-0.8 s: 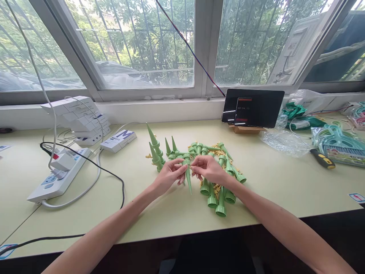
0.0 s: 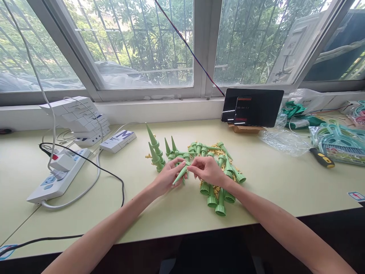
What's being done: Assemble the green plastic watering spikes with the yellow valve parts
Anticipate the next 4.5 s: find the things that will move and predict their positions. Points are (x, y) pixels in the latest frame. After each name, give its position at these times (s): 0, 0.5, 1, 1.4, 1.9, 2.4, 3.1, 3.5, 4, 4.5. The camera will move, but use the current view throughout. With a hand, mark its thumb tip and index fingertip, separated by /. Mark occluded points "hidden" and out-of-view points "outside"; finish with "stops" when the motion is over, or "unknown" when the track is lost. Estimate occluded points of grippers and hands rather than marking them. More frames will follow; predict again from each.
green plastic watering spike: (181, 174) (181, 169) (184, 163) (183, 162) (183, 162) (183, 162) (185, 167) (183, 162) stops
left hand: (188, 161)/(188, 165) (189, 169)/(192, 166) (190, 168)/(193, 165) (190, 166)/(191, 170) (189, 165)/(190, 164) (189, 167)/(190, 165) (183, 159)/(187, 167) (188, 165)/(192, 164) (190, 169)/(194, 165) (186, 163)/(190, 163)
right hand: (186, 169)/(193, 173) (188, 167)/(200, 173) (186, 170)/(197, 175) (185, 175)/(196, 178) (187, 173)/(197, 177) (186, 173)/(197, 177) (190, 167)/(198, 174) (191, 169)/(201, 175) stops

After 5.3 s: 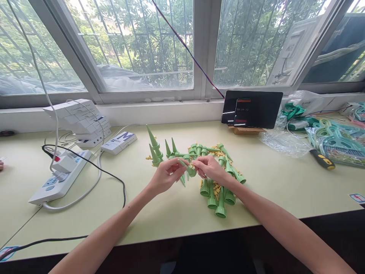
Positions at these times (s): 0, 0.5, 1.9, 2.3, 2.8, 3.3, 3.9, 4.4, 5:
green plastic watering spike: (187, 167) (174, 166) (145, 143) (185, 180) (190, 194) (188, 191) stops
yellow valve body: (192, 165) hidden (157, 141) (176, 163) (194, 184) stops
left hand: (187, 167)/(189, 169) (183, 167)/(184, 166) (138, 140)/(145, 140) (185, 177)/(192, 177) (193, 203)/(196, 196) (182, 173)/(185, 173) (183, 170)/(174, 181) stops
right hand: (193, 162)/(198, 172) (191, 162)/(201, 173) (192, 165)/(205, 172) (196, 158)/(205, 166) (197, 158)/(207, 166) (201, 156)/(205, 162) (198, 166)/(200, 164) (200, 165)/(200, 167) (199, 166)/(200, 167)

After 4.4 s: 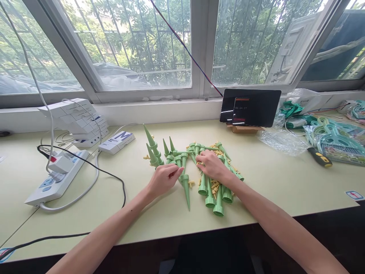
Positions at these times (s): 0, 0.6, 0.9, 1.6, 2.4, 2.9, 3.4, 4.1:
small yellow valve cap: hidden hidden hidden hidden (185, 169) (186, 170) (186, 168) (192, 160)
left hand: (181, 169)/(171, 180) (182, 170)/(171, 180) (181, 169)/(171, 179) (181, 168)/(177, 177) (184, 171)/(184, 172) (185, 173)/(186, 174) (183, 170)/(185, 171) (189, 180)/(185, 177)
right hand: (198, 164)/(198, 166) (198, 165)/(199, 167) (196, 164)/(198, 166) (193, 168)/(194, 171) (186, 169)/(186, 172) (183, 173)/(187, 175) (187, 167)/(188, 173) (192, 159)/(192, 165)

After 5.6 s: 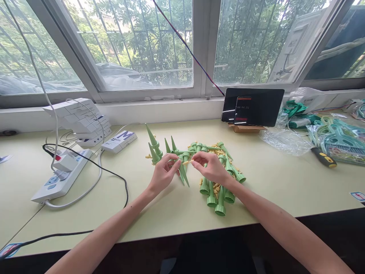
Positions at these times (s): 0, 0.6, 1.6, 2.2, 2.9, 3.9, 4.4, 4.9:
left hand: (182, 162)/(180, 163) (183, 165)/(182, 164) (183, 165)/(183, 162) (184, 166)/(183, 163) (184, 166)/(184, 163) (184, 166)/(185, 162) (184, 167)/(186, 162) (188, 171)/(188, 161)
right hand: (192, 163)/(192, 164) (190, 164)/(190, 167) (189, 166)/(189, 165) (189, 166)/(189, 168) (190, 165)/(196, 175) (190, 164)/(193, 172) (190, 165)/(194, 173) (189, 165)/(190, 168)

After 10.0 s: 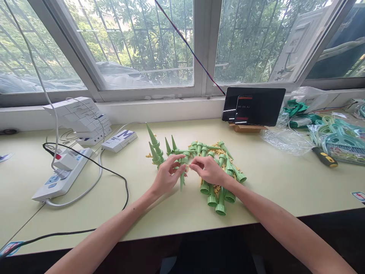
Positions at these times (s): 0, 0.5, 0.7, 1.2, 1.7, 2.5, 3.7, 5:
green plastic watering spike: (182, 174) (181, 168) (181, 163) (180, 163) (180, 164) (183, 172) (187, 178) (141, 139)
left hand: (186, 166)/(187, 158) (188, 169)/(189, 160) (187, 167)/(189, 164) (188, 169)/(190, 163) (187, 168)/(189, 166) (189, 171)/(186, 174) (191, 176)/(189, 179) (142, 140)/(142, 137)
right hand: (190, 165)/(194, 172) (190, 163)/(198, 172) (190, 162)/(198, 173) (189, 168)/(195, 176) (189, 166)/(196, 175) (193, 159)/(194, 164) (190, 166)/(189, 167) (190, 162)/(191, 169)

